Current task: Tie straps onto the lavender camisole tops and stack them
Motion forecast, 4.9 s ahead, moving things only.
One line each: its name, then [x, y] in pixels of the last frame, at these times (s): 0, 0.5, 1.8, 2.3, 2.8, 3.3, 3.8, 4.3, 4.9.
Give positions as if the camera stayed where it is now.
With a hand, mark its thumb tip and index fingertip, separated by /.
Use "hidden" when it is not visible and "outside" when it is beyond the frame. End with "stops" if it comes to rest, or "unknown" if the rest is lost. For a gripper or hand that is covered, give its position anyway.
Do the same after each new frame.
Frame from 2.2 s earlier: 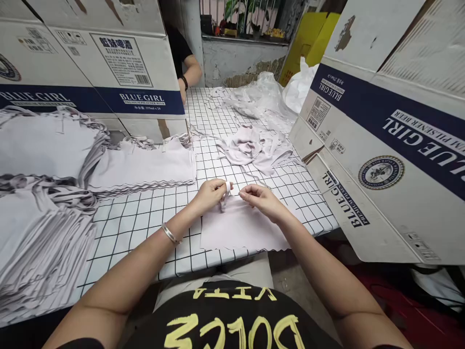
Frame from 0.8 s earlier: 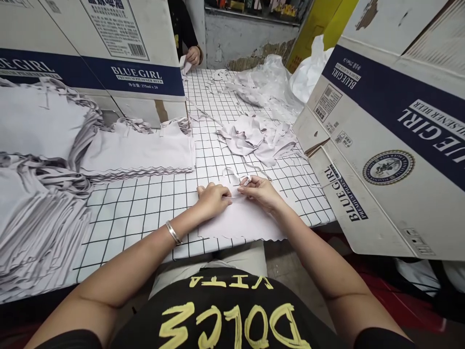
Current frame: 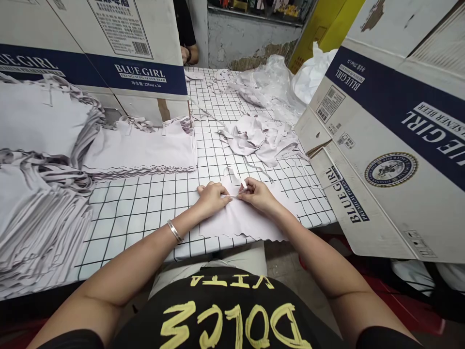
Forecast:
lavender camisole top: [245, 216] [244, 216] [241, 220] [236, 222] [232, 219] [256, 220] [256, 221] [251, 222] [254, 219]
left hand: [233, 198]/[229, 200] [233, 197]/[230, 201] [219, 264]/[234, 237] [273, 172]/[262, 180] unknown
right hand: [236, 196]/[242, 190] [232, 194]/[239, 188] [269, 198]/[275, 202] [258, 191]/[260, 194] [256, 199]/[256, 202] [315, 179]/[296, 178] [297, 191]/[291, 195] [294, 189]/[289, 190] [292, 186]/[292, 186]

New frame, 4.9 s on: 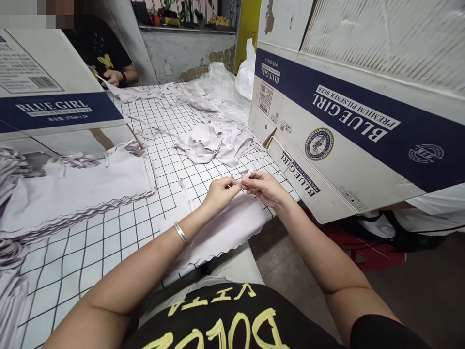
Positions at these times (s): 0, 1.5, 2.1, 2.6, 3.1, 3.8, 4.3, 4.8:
lavender camisole top: [218, 225] [214, 233] [214, 236] [215, 236] [214, 237] [213, 230] [162, 200] [93, 175]
left hand: [241, 186]/[241, 191] [229, 209]/[231, 214] [230, 214]/[229, 217] [230, 214]/[227, 218] [229, 214]/[227, 218] [171, 242]/[159, 242] [76, 210]/[76, 204] unknown
right hand: [243, 182]/[246, 181] [233, 203]/[235, 199] [232, 207]/[239, 196] [230, 210]/[236, 199] [232, 211]/[236, 200] [252, 209]/[263, 209] [216, 169]/[222, 157] [131, 171]/[139, 165]

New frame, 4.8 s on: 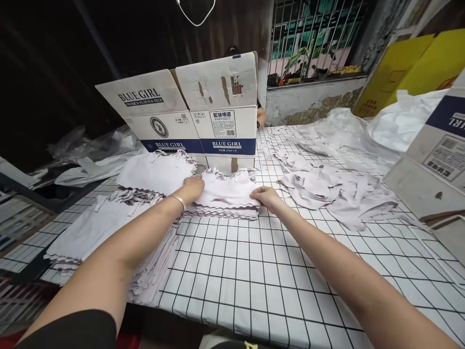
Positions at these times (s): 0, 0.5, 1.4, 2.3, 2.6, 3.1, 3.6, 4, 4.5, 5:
lavender camisole top: [227, 190] [228, 194] [219, 197] stops
lavender camisole top: hidden hidden [294, 179] [367, 238] [391, 225] [317, 243] [321, 274] [319, 250] [360, 171] [320, 276]
right hand: [247, 195]/[254, 193] [245, 200]/[248, 191] [295, 193]/[301, 195] [409, 242]/[404, 235] unknown

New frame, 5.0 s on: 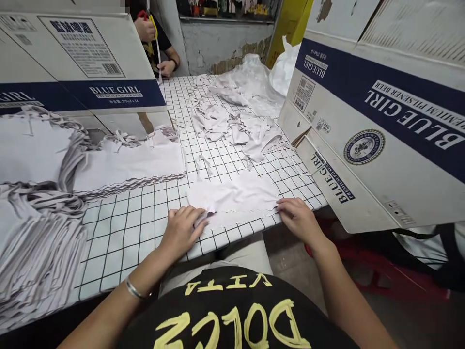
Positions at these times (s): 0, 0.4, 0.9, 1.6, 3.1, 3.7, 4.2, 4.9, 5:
lavender camisole top: [234, 200] [229, 206] [227, 211] [227, 209] [221, 209] [222, 213] stops
left hand: [204, 222]/[206, 215] [182, 237]/[186, 234] [219, 224]/[221, 209] [227, 242]/[230, 212] [197, 171]/[209, 174] [209, 203]/[204, 201] [210, 201]/[209, 205] stops
right hand: [282, 210]/[278, 213] [286, 220]/[278, 213] [210, 176]/[221, 180] [186, 130]/[195, 127] [204, 233]/[205, 233] [217, 178]/[219, 175] [212, 197]/[214, 193] [212, 198]/[212, 199] [209, 199]/[210, 199]

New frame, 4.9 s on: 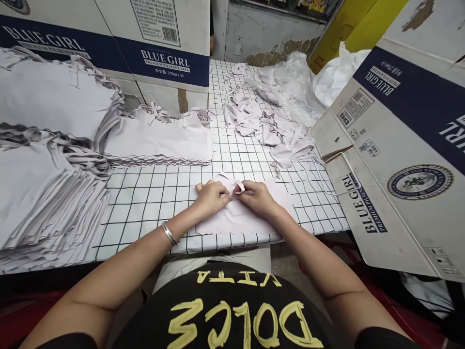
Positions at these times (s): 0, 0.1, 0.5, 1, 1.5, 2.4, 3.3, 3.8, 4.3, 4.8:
left hand: [233, 196]/[228, 201] [234, 195]/[227, 201] [226, 233]/[237, 210] [226, 254]/[235, 224] [221, 255]/[231, 224] [275, 263]/[286, 235] [297, 257]/[294, 231] [285, 201]/[295, 204] [286, 180]/[293, 180] [280, 176]/[287, 174]
right hand: [237, 194]/[236, 194] [234, 194]/[234, 194] [224, 169]/[230, 162] [215, 160]/[217, 155] [237, 151]/[242, 150] [283, 156]/[293, 156] [298, 117]/[293, 116] [315, 206]/[314, 205] [285, 235]/[283, 231] [289, 238]/[279, 234]

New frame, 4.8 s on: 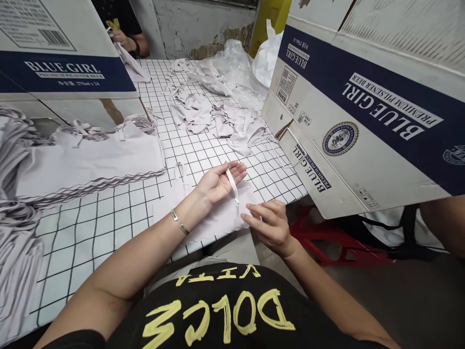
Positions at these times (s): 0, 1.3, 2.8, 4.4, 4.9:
lavender camisole top: [211, 215] [210, 217] [208, 216] [115, 101] [110, 151]
left hand: [231, 165]/[235, 162] [233, 163]/[239, 159] [225, 199]/[224, 202] [4, 98]/[10, 92] [66, 165]/[64, 166]
right hand: [251, 221]/[242, 221] [242, 210]/[239, 211] [231, 195]/[234, 187] [191, 90]/[194, 87] [143, 155]/[155, 153]

